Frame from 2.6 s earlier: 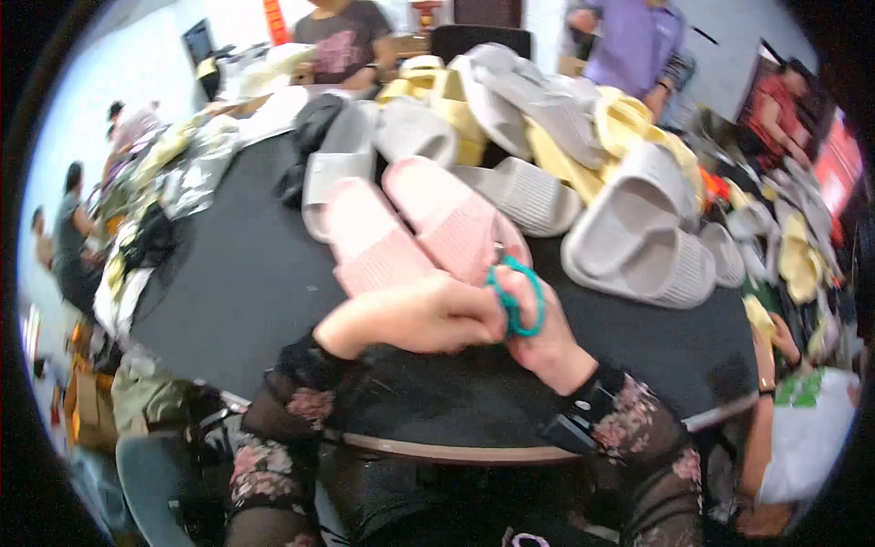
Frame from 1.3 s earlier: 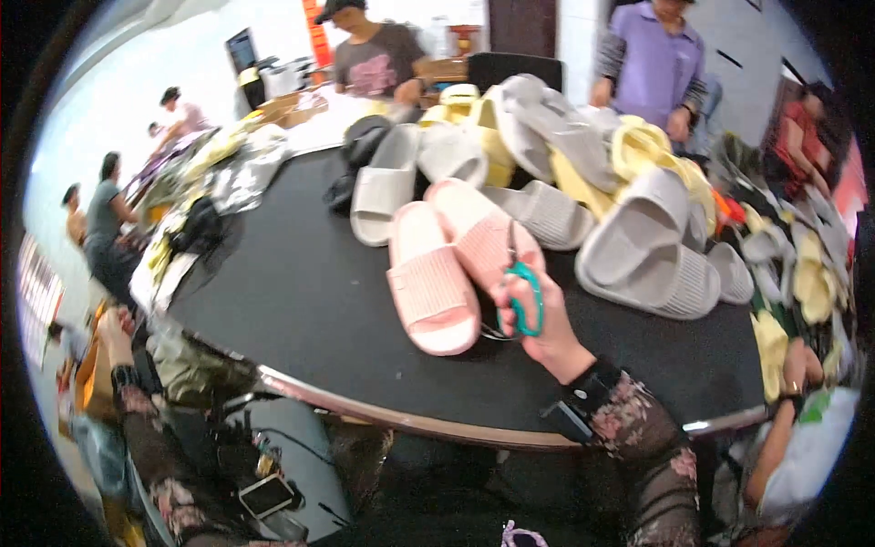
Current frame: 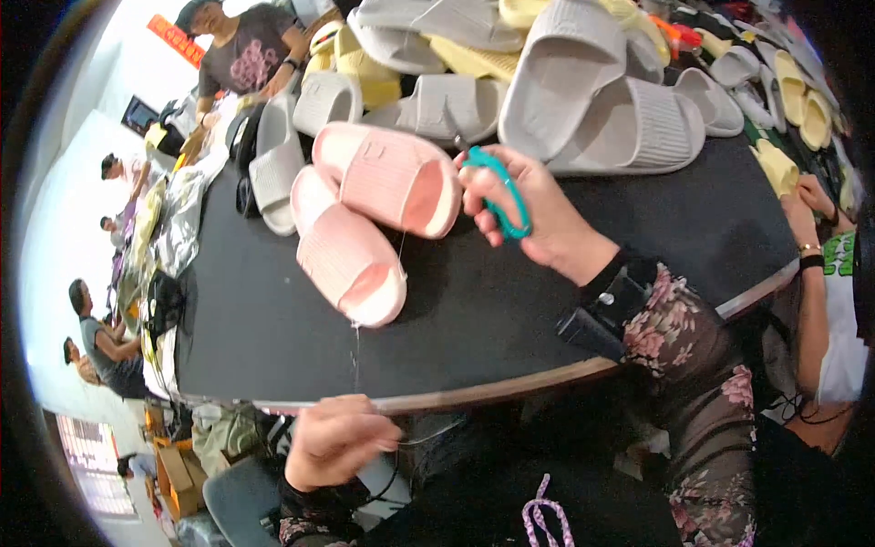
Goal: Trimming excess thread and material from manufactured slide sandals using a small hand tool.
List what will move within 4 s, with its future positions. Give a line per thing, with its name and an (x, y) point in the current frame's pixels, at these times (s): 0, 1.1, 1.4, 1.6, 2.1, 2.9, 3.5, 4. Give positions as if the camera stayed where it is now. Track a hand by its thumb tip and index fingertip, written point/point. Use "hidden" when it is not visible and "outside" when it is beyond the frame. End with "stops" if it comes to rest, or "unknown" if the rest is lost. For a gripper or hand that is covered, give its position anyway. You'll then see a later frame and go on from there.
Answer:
teal-handled scissors: (492, 185) (449, 232) (449, 233) (443, 241) (434, 259) (428, 313) (431, 285) (437, 272)
left hand: (394, 444)/(389, 433) (327, 353)/(330, 342) (350, 339)/(339, 325) (350, 336)/(345, 330) (357, 343)/(354, 341) (370, 330)/(363, 303) (344, 364)/(350, 340) (294, 428)/(295, 422)
right hand: (468, 171)/(459, 171) (431, 247)/(423, 235) (431, 253)/(421, 235) (428, 263)/(416, 243) (430, 286)/(408, 244) (425, 343)/(417, 314) (418, 312)/(409, 296) (423, 285)/(409, 267)

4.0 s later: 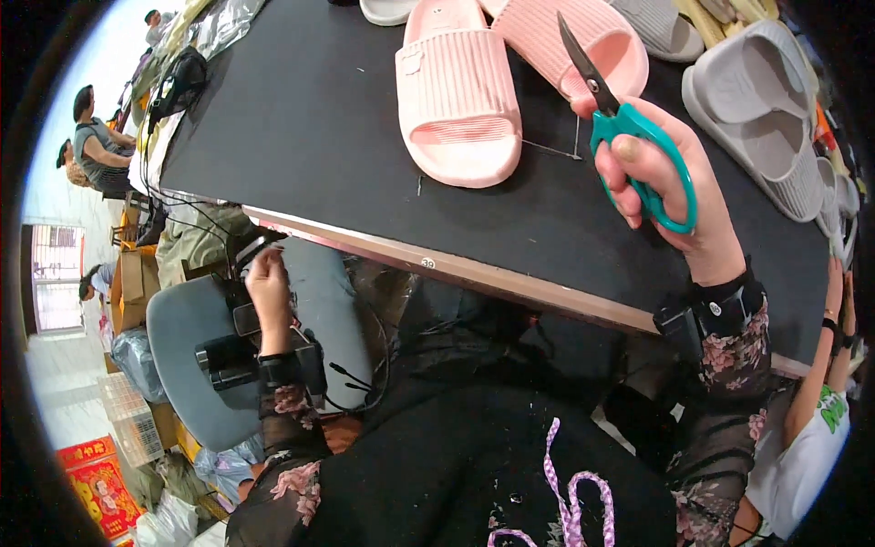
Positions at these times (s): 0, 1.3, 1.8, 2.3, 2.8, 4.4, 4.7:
teal-handled scissors: (622, 134) (656, 99) (681, 89) (703, 85) (631, 111) (656, 99) (661, 94)
pink slide sandal: (457, 89) (448, 94) (549, 124) (574, 61) (530, 23) (555, 42) (551, 83)
pink slide sandal: (567, 41) (567, 41) (549, 24) outside outside outside outside
left hand: (273, 253)/(277, 246) (485, 58)/(489, 16) (540, 52)/(540, 39) (531, 10)/outside outside (499, 3)/outside (520, 15)/outside
right hand: (610, 136)/(577, 109) (647, 98)/(621, 80) (677, 81)/(654, 64) (696, 84)/(685, 61) (614, 129)/(634, 83) (645, 113)/(662, 73) (656, 108)/(674, 67)

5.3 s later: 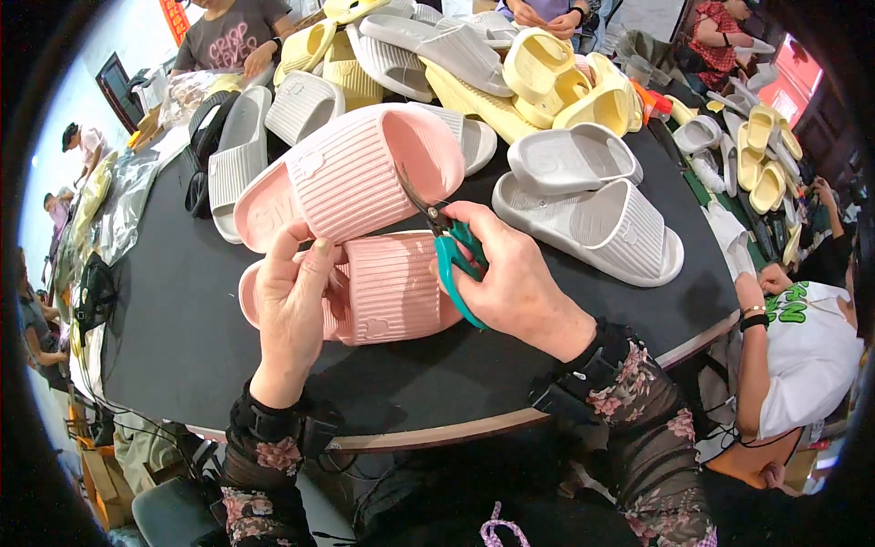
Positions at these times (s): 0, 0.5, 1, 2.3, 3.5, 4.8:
teal-handled scissors: (448, 246) (455, 240) (465, 220) (435, 224) (467, 244) (479, 230)
pink slide sandal: (376, 289) (381, 287) (378, 287) (610, 192) stops
pink slide sandal: (349, 175) (352, 171) (342, 178) (548, 120) (557, 125) (557, 125)
left hand: (320, 244)/(329, 228) (329, 244)/(336, 222) (337, 250)/(333, 229) (617, 190)/(610, 162) unknown
right hand: (447, 261)/(450, 213) (455, 252)/(459, 202) (455, 237)/(466, 190) (456, 244)/(442, 225) (450, 251)/(447, 234) (462, 223)/(467, 204)

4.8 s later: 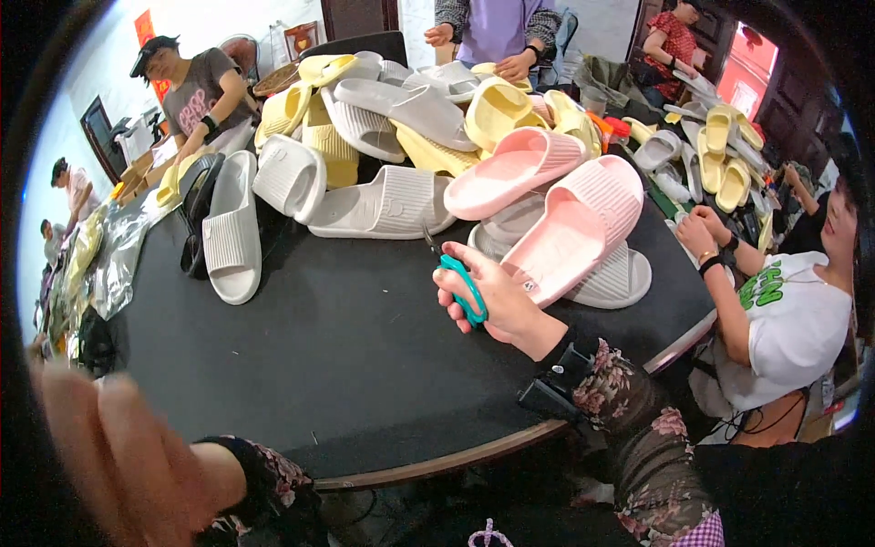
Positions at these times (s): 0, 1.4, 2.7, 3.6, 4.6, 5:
teal-handled scissors: (457, 276) (459, 262) (446, 267) (451, 260) (410, 338) (412, 337)
yellow slide sandal: hidden (333, 216) (285, 202) (317, 225) (323, 303) (335, 312)
yellow slide sandal: hidden (316, 144) (323, 153) (326, 135) (252, 232) (270, 239)
left hand: (116, 361)/(94, 332) (316, 266)/(306, 276) (280, 163)/(275, 172) (294, 182)/(297, 172) (291, 321)/(262, 275) (302, 330)/(279, 278)
right hand: (441, 273)/(444, 254) (441, 262)/(438, 249) (431, 271)/(429, 258) (433, 271)/(435, 239) (411, 356)/(409, 317) (412, 353)/(411, 314)

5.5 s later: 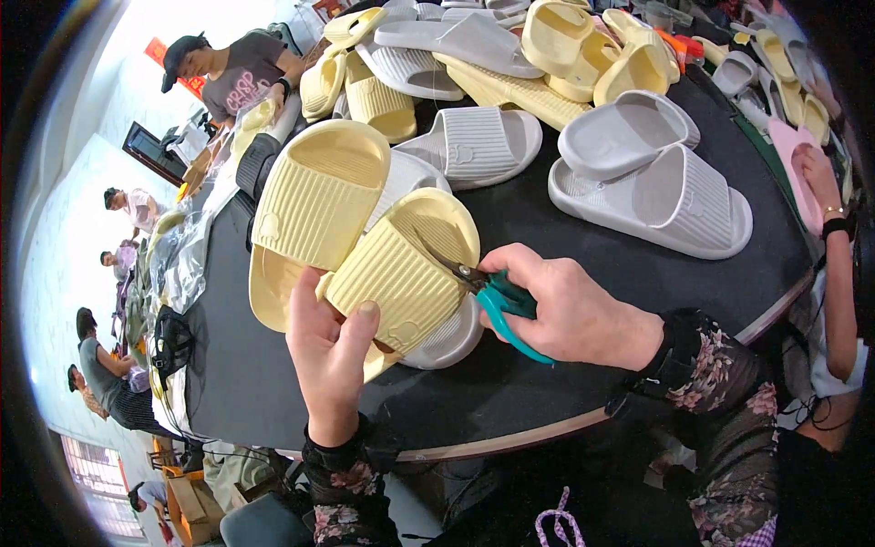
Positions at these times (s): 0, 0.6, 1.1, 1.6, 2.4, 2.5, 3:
teal-handled scissors: (492, 294) (502, 267) (510, 258) (514, 250) hidden hidden hidden
yellow slide sandal: (401, 278) (427, 310) (451, 336) (452, 336) (533, 230) (556, 197) (678, 167)
yellow slide sandal: (317, 212) (369, 216) (403, 230) (404, 233) (459, 97) (499, 58) (673, 86)
left hand: (362, 304)/(332, 254) (399, 326)/(368, 264) (431, 350)/(411, 278) (440, 347)/(422, 280) (493, 213)/(466, 152) (555, 164)/(520, 108) (632, 181)/(612, 128)
right hand: (494, 315)/(491, 272) (504, 284)/(506, 231) (511, 280)/(514, 228) (512, 266)/(516, 218) (514, 225)/(502, 178) (496, 231)/(483, 184) (523, 220)/(507, 203)

